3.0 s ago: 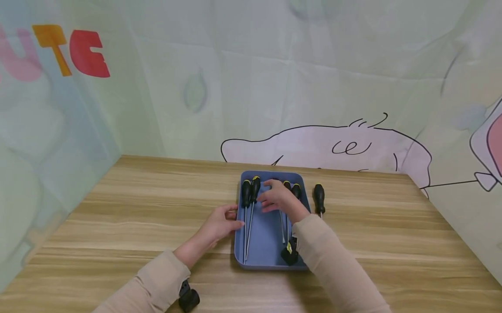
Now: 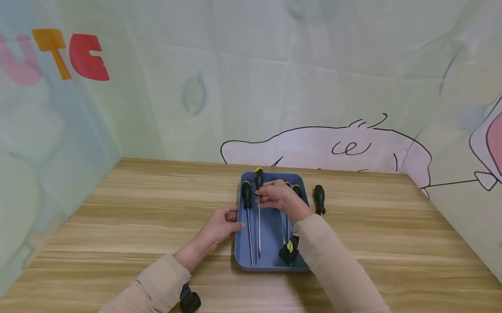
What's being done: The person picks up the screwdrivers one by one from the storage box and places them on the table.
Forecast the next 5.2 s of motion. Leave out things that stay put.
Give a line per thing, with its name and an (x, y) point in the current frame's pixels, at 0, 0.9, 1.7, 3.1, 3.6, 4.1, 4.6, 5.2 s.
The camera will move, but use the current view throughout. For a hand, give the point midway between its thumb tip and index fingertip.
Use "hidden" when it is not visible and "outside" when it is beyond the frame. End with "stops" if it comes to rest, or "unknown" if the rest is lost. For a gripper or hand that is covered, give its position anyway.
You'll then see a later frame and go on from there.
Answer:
black and yellow screwdriver: (260, 207) (266, 205) (275, 201) (296, 202) (303, 205) (312, 207) (322, 210) (329, 213)
right hand: (248, 189) (254, 186) (264, 184) (283, 186) (290, 188) (298, 190) (307, 194) (315, 198)

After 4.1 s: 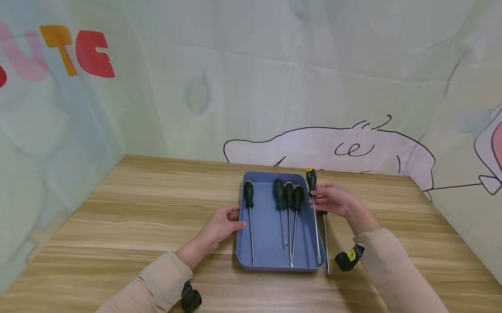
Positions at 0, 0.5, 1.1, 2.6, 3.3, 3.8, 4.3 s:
black and yellow screwdriver: (315, 208) (324, 210) (331, 214) (337, 220) stops
right hand: (301, 191) (310, 194) (318, 198) (323, 205) (322, 208) (323, 208) (326, 202)

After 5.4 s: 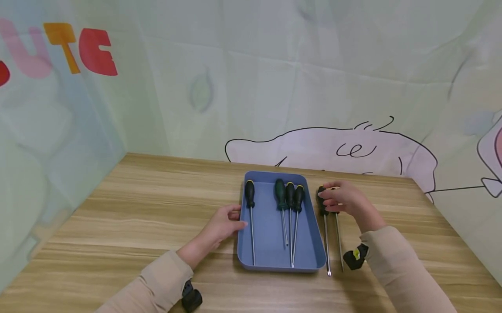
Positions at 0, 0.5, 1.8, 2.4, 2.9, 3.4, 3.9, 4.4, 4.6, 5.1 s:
right hand: (310, 190) (299, 189) (276, 190) (264, 193) (256, 195) (249, 194) (242, 194) (242, 194) (241, 194) (238, 195)

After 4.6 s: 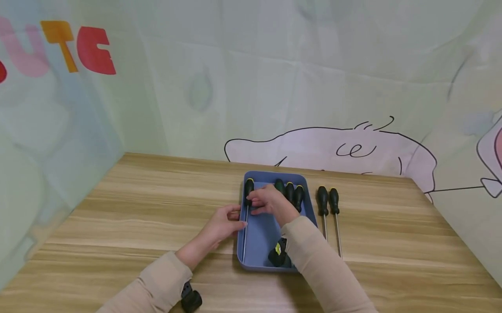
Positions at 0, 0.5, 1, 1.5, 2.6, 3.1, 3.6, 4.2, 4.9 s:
black and yellow screwdriver: (247, 214) (248, 213) (250, 212) (252, 210) (263, 206) (272, 205) (282, 206) (296, 209) (312, 210)
right hand: (241, 194) (237, 196) (236, 194) (238, 190) (248, 184) (257, 183) (267, 185) (282, 186) (296, 187)

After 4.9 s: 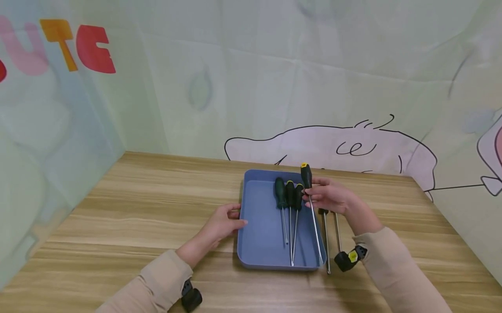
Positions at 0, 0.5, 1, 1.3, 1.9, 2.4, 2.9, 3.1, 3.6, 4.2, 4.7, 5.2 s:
black and yellow screwdriver: (312, 209) (322, 210) (329, 211) (335, 213) (342, 213) (347, 215) (351, 217) (353, 217) (353, 218) (351, 221) stops
right hand: (296, 186) (304, 188) (311, 190) (317, 191) (324, 193) (330, 195) (335, 196) (336, 196) (337, 198) (333, 203) stops

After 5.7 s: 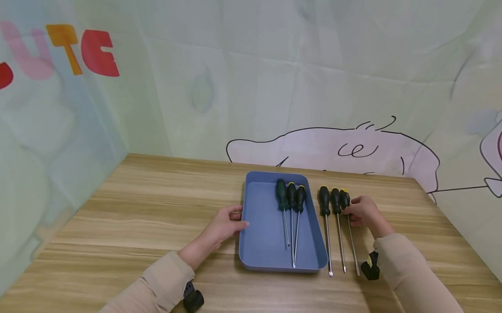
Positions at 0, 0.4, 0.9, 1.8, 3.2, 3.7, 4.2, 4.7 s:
left hand: (237, 215) (238, 215) (238, 215) (238, 215) (236, 213) (235, 203) (242, 198) (255, 198)
right hand: (338, 207) (341, 206) (334, 199) (307, 208) (303, 215) stops

